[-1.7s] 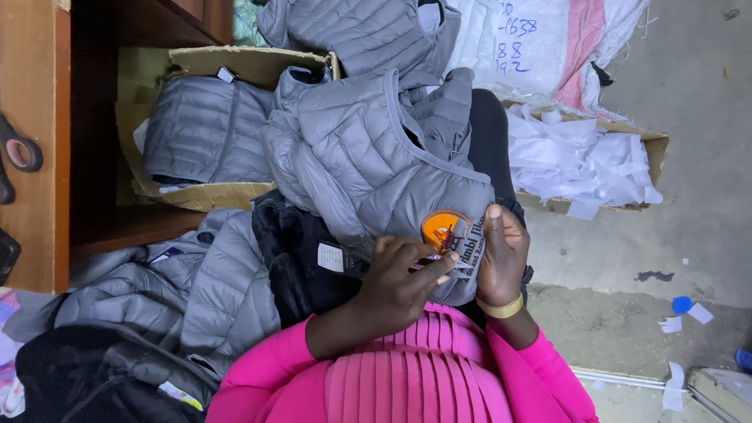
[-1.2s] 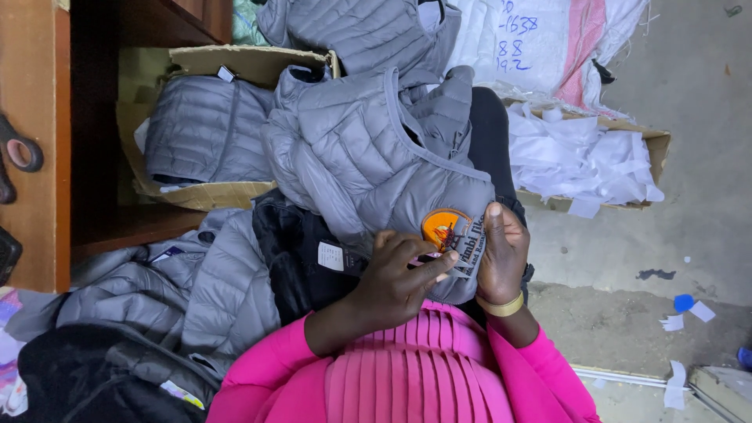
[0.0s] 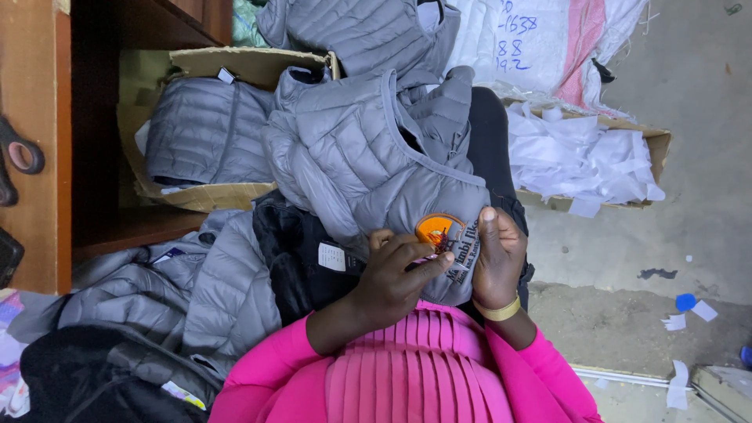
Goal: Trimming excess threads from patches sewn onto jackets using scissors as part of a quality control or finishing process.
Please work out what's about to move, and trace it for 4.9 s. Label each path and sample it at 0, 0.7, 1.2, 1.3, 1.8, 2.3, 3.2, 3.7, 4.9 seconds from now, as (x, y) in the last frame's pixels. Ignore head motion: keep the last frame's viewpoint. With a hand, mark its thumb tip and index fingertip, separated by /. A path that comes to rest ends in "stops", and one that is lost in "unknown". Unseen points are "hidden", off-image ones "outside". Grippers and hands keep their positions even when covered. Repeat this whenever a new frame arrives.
left hand: (429, 265)/(452, 260) (427, 268)/(451, 254) (430, 259)/(450, 257) (430, 258)/(449, 259) (431, 260)/(450, 257) (429, 257)/(452, 254) (426, 259)/(452, 252) (424, 251)/(437, 230) (439, 292)/(467, 281)
right hand: (489, 210)/(474, 232) (485, 216)/(473, 241) (486, 215)/(472, 243) (482, 216)/(468, 242) (483, 216)/(471, 247) (482, 216)/(472, 249) (483, 216)/(469, 246) (488, 212)/(471, 237) (496, 241)/(520, 210)

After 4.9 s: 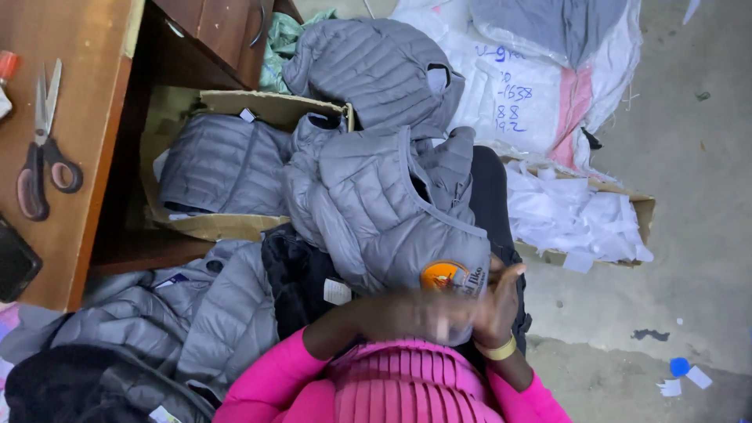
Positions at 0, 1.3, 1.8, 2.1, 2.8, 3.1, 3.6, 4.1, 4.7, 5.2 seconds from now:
gray puffer vest with orange logo: (390, 223) (385, 226) (385, 228) (386, 228) (387, 225) (401, 231) (394, 226) (423, 228) (448, 165) (431, 182)
pink thread snips: hidden (454, 289) (454, 290) (455, 291) (452, 287) (338, 222) (349, 225) (526, 352) (458, 301) hidden
white embroidery backing sheet: hidden hidden hidden hidden hidden hidden hidden (417, 292) (514, 222) (462, 275)
left hand: (441, 330)/(467, 321) (442, 310)/(452, 277) (442, 303)/(458, 280) (438, 302)/(455, 280) (441, 296)/(453, 271) (352, 214)/(356, 219) (368, 233)/(373, 235) (511, 354)/(514, 338) (452, 304)/(467, 294) (424, 257)/(410, 250)
right hand: (493, 283)/(514, 255) (478, 272)/(466, 287) (477, 268)/(467, 291) (479, 267)/(469, 289) (479, 268)/(469, 293) (505, 258)/(493, 274) (481, 259)/(488, 224) (426, 266)/(409, 235) (494, 269)/(488, 252) (531, 254)/(522, 247)

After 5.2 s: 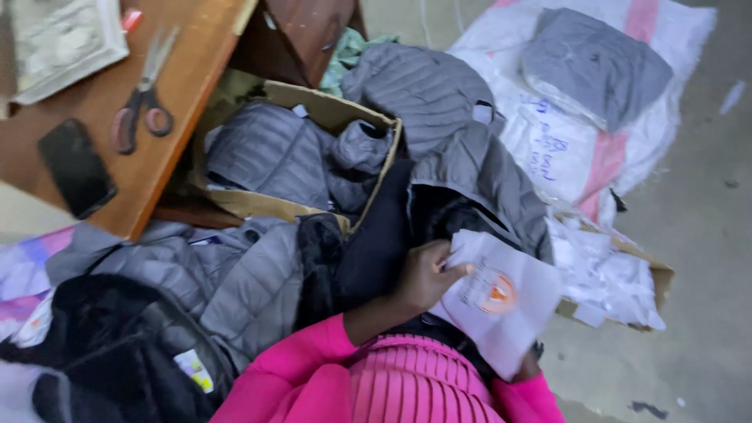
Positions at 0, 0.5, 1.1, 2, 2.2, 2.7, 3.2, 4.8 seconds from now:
gray puffer vest with orange logo: (482, 206) (468, 204) (471, 209) (463, 214) (464, 207) (469, 208) (496, 202) hidden
pink thread snips: hidden hidden hidden (495, 269) (501, 267) (519, 263) (541, 257) (265, 167)
white embroidery backing sheet: (496, 300) (474, 295) (470, 301) (498, 296) (503, 283) (497, 286) (513, 287) hidden
white backing strip: hidden hidden hidden hidden (522, 306) (625, 364) (581, 259) hidden
left hand: (469, 270)/(456, 262) (458, 272)/(466, 262) (456, 277)/(455, 282) (502, 299)/(493, 272) (504, 285)/(494, 261) (500, 291)/(508, 262) (539, 275)/(544, 250) (274, 171)/(275, 167)
right hand: (565, 296)/(556, 288) (481, 294)/(514, 258) (466, 275)/(487, 285) (509, 303)/(512, 306) (516, 319)/(520, 316) (620, 352)/(607, 307) (582, 264)/(576, 263) unknown

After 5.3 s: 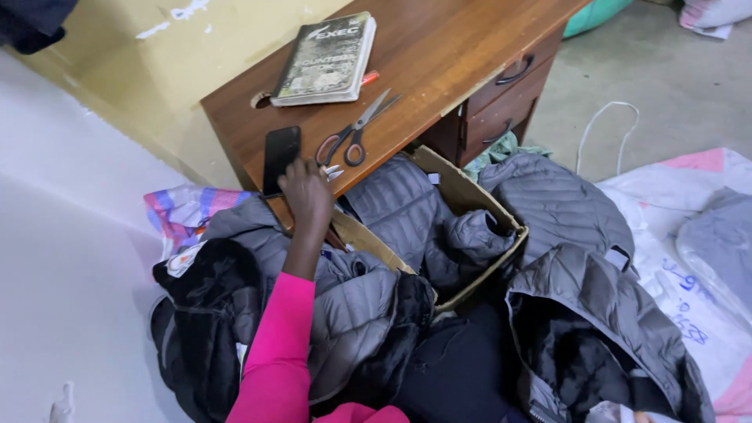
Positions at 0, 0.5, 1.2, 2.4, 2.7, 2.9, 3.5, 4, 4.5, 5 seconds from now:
gray puffer vest with orange logo: hidden (599, 356) (608, 346) (606, 352) (595, 339) (587, 338) (592, 342) (589, 343) (581, 329) (583, 326)
pink thread snips: (331, 173) (316, 191) stops
large scissors with black and red handles: (356, 128) (352, 128) (533, 422) (542, 409) (550, 414) (547, 415) (575, 408) (563, 405) (561, 381) (563, 381)
white embroidery backing sheet: hidden outside outside outside outside outside outside (614, 418) (595, 407) (594, 422)
left hand: (326, 173)/(316, 166) (343, 157)/(332, 158) (463, 412)/(452, 394) (478, 398)/(473, 396) (478, 401)/(472, 400) (482, 404)/(475, 397) outside/(530, 421) outside outside/(543, 407) (534, 413)/(531, 400)

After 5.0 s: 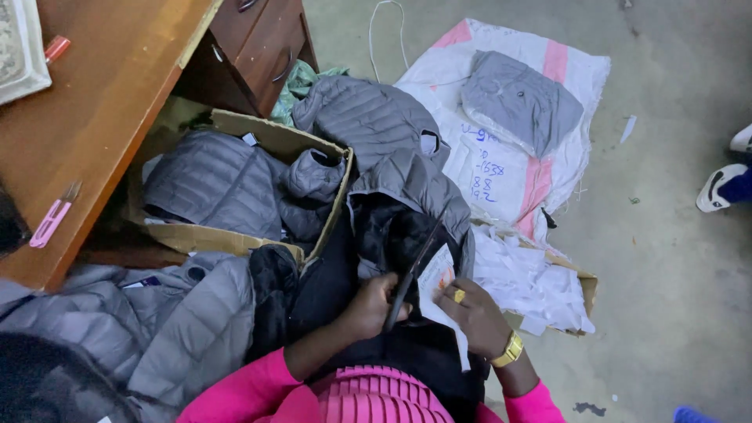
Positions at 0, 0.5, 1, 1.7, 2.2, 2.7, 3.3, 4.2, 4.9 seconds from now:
gray puffer vest with orange logo: (409, 223) (402, 213) (400, 216) (393, 206) (390, 208) (394, 211) (389, 215) (392, 218) (206, 322)
large scissors with black and red handles: (411, 276) (371, 210) (359, 193) (375, 300) (378, 296) (376, 294) (370, 273) (318, 195) outside
white embroidery backing sheet: (441, 294) (427, 252) (422, 245) (424, 212) (426, 212) (425, 221) (406, 271) hidden hidden
left hand: (406, 311)/(401, 303) (378, 233)/(372, 224) (352, 225)/(337, 211) (372, 348)/(364, 355) (375, 351)/(367, 351) (375, 346)/(368, 346) (375, 314)/(372, 303) (358, 238)/(363, 222) (140, 351)/(84, 308)
right hand: (445, 315)/(433, 299) (422, 250)/(396, 256) (401, 258)/(405, 237) (419, 227)/(418, 210) (414, 222)/(419, 215) (422, 230)/(416, 223) (396, 263)/(381, 252) (493, 260)/(531, 260) (225, 331)/(180, 285)

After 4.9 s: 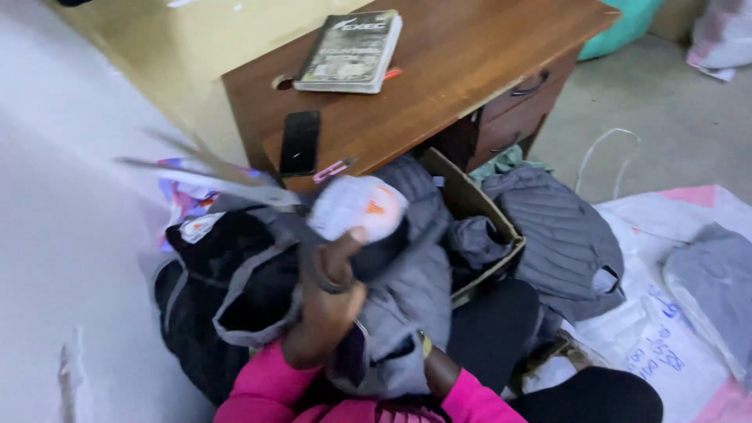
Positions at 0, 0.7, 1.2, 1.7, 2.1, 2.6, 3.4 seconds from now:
gray puffer vest with orange logo: (370, 294) (291, 289) (279, 289) (284, 294) stops
pink thread snips: (333, 170) (333, 170) (333, 170) hidden hidden hidden outside
large scissors with black and red handles: (276, 202) (180, 173) (378, 110) (393, 100) stops
gray puffer vest: (474, 244) (474, 244) (474, 244) (474, 244) (474, 244) (460, 245) (594, 364)
left hand: (351, 283)/(359, 238) (197, 199)/(165, 189) (361, 130)/(345, 120) (353, 179)/(333, 159) (373, 248)/(387, 234) (464, 248)/(450, 234) outside
right hand: (373, 309)/(371, 257) (333, 360)/(325, 322) (388, 329)/(384, 313) (482, 317)/(491, 304) (480, 322)/(487, 313) (469, 326)/(471, 319) outside

